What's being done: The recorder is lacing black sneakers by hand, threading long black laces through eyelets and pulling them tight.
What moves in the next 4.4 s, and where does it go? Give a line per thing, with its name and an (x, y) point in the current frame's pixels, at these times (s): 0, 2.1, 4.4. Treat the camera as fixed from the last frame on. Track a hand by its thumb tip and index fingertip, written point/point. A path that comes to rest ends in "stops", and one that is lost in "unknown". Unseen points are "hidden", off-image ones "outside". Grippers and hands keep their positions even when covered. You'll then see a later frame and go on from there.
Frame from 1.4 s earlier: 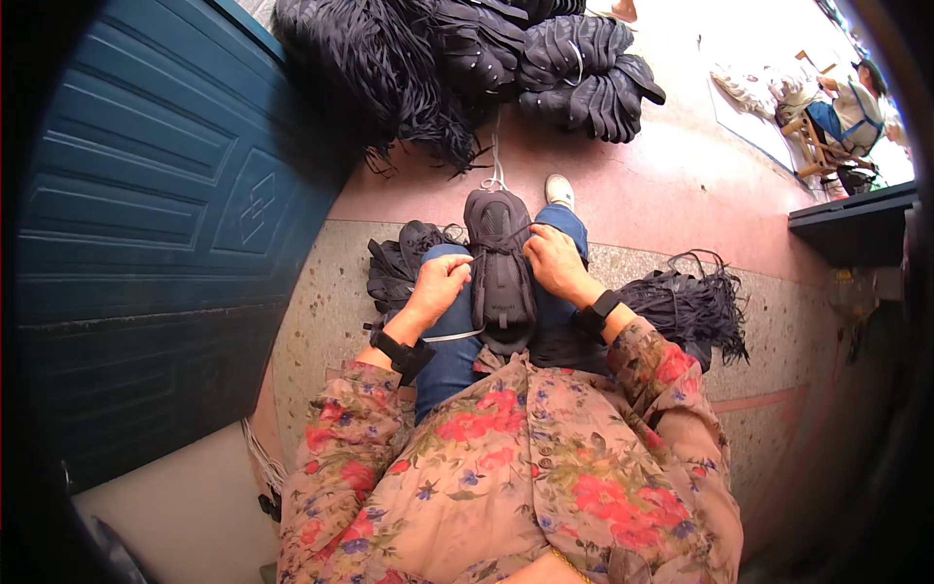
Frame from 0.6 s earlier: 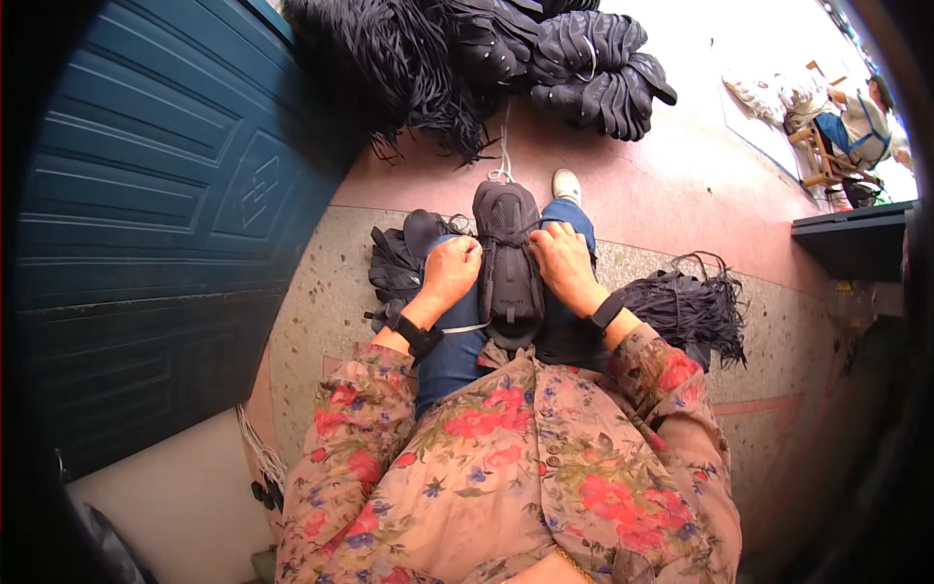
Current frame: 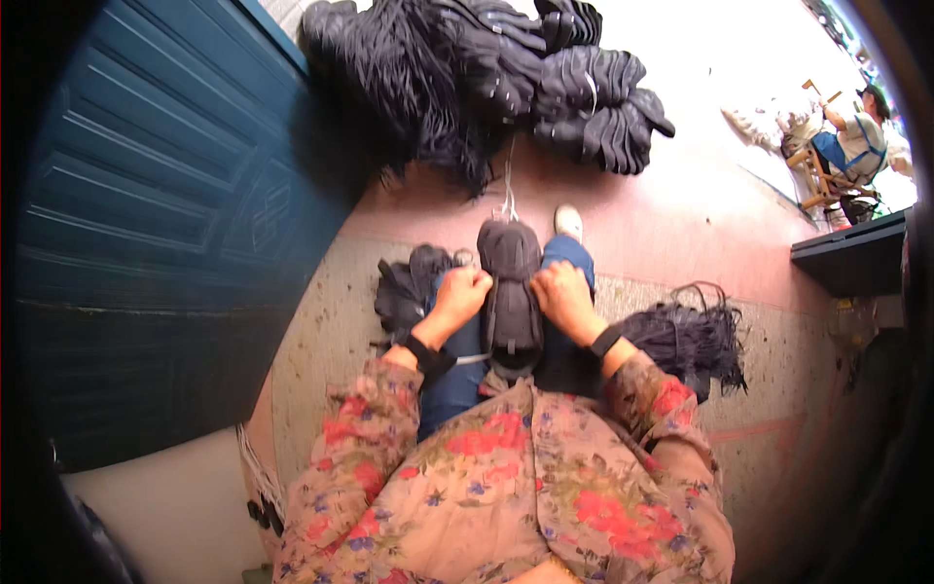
long black shoelace: (511, 274) (550, 322) (506, 288)
left hand: (488, 281)/(485, 285) (501, 307)/(485, 290) (180, 246)/(185, 252)
right hand: (536, 286)/(543, 288) (661, 267)/(655, 263) unknown

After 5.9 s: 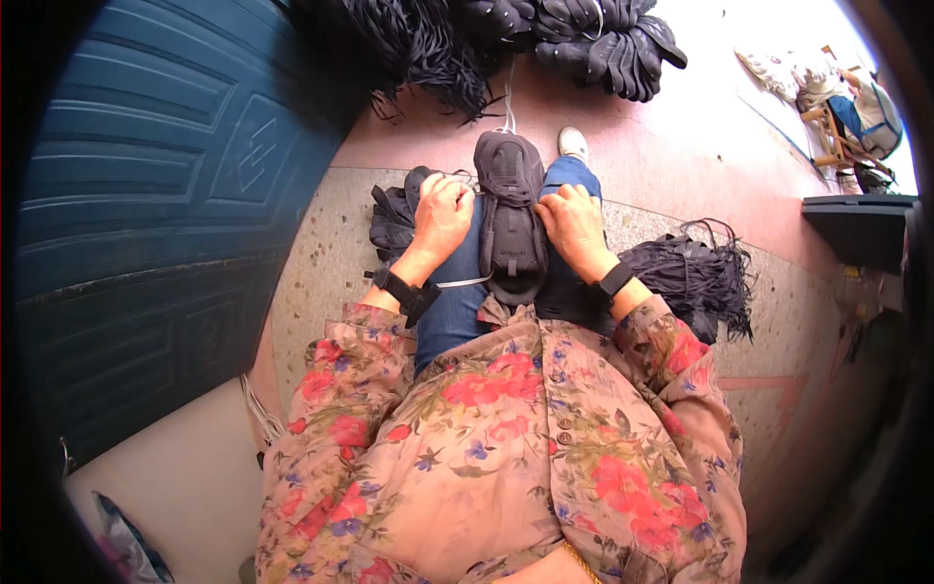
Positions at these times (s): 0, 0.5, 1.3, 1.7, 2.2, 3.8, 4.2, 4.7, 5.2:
long black shoelace: (509, 194) (510, 194) (530, 211) (548, 174) (608, 199) (524, 207) (513, 215) (513, 205) (511, 203)
left hand: (470, 196)/(466, 194) (484, 208)/(479, 207) (523, 204)/(519, 193) (539, 172)/(536, 163) (498, 201)/(499, 190) (297, 125)/(282, 153) (271, 178)/(262, 190) (479, 217)/(481, 218) (477, 215)/(474, 217)
right hand: (539, 209)/(545, 205) (538, 211)/(545, 211) (534, 220)/(533, 211) (585, 190)/(576, 181) (894, 193)/(883, 176) unknown

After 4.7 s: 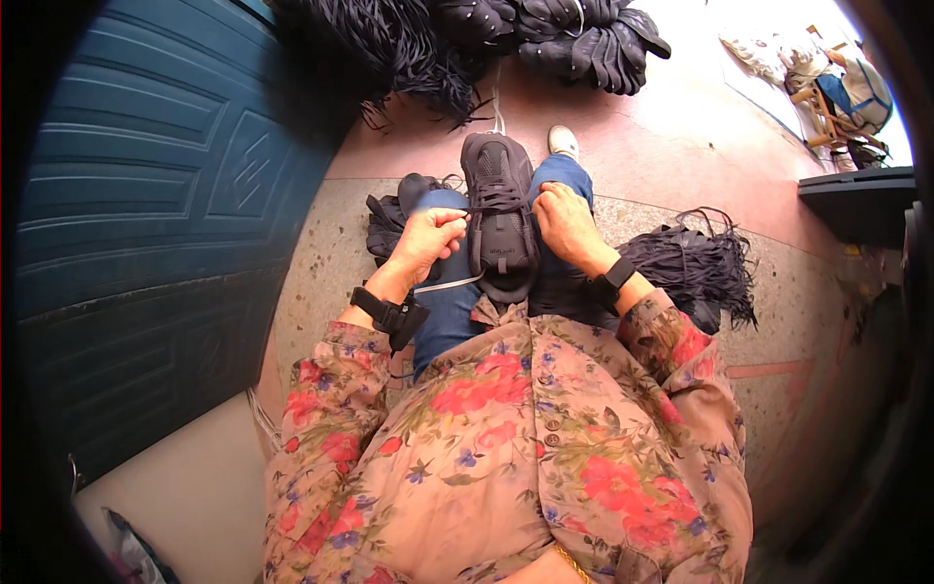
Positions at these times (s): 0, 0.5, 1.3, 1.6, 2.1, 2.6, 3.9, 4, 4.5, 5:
long black shoelace: (499, 206) (497, 204) (499, 206) (518, 215) (504, 197) (567, 212) (491, 206) (499, 208) (560, 220) (481, 214)
left hand: (466, 221)/(469, 221) (465, 219)/(463, 221) (481, 229)/(471, 216) (509, 217)/(504, 206) (510, 169)/(500, 154) (489, 192)/(478, 190) (427, 205)/(419, 197) (444, 207)/(437, 200) (517, 220)/(513, 218) (134, 170)/(139, 175)
right hand: (538, 207)/(541, 202) (531, 212)/(535, 207) (527, 222)/(527, 212) (527, 221)/(529, 214) (521, 214)/(521, 210) (873, 151)/(842, 140) (598, 162)/(613, 187) (847, 154)/(846, 183) unknown

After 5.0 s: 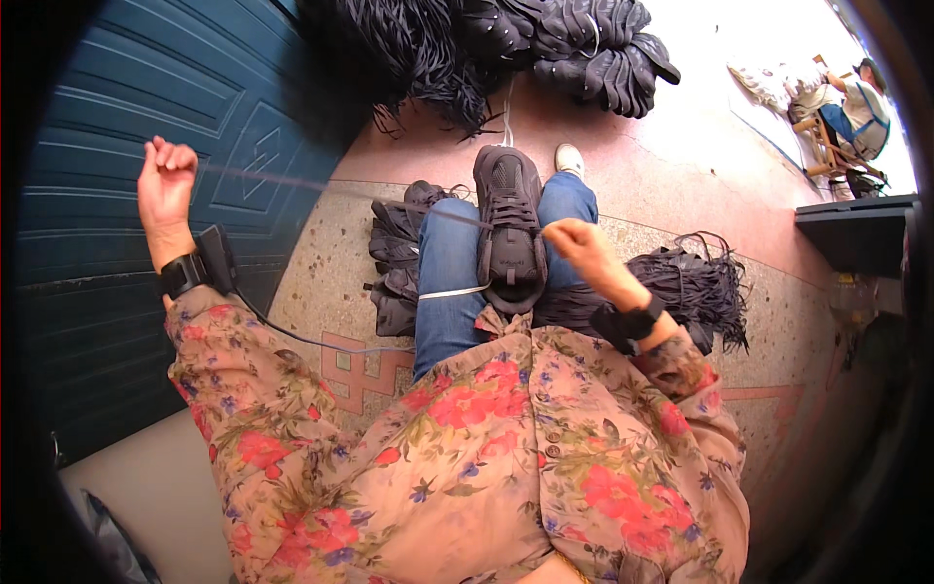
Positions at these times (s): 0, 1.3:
left hand: (157, 135)/(161, 140) (507, 235)/(499, 233)
right hand: (548, 234)/(547, 234) (522, 233)/(518, 215)

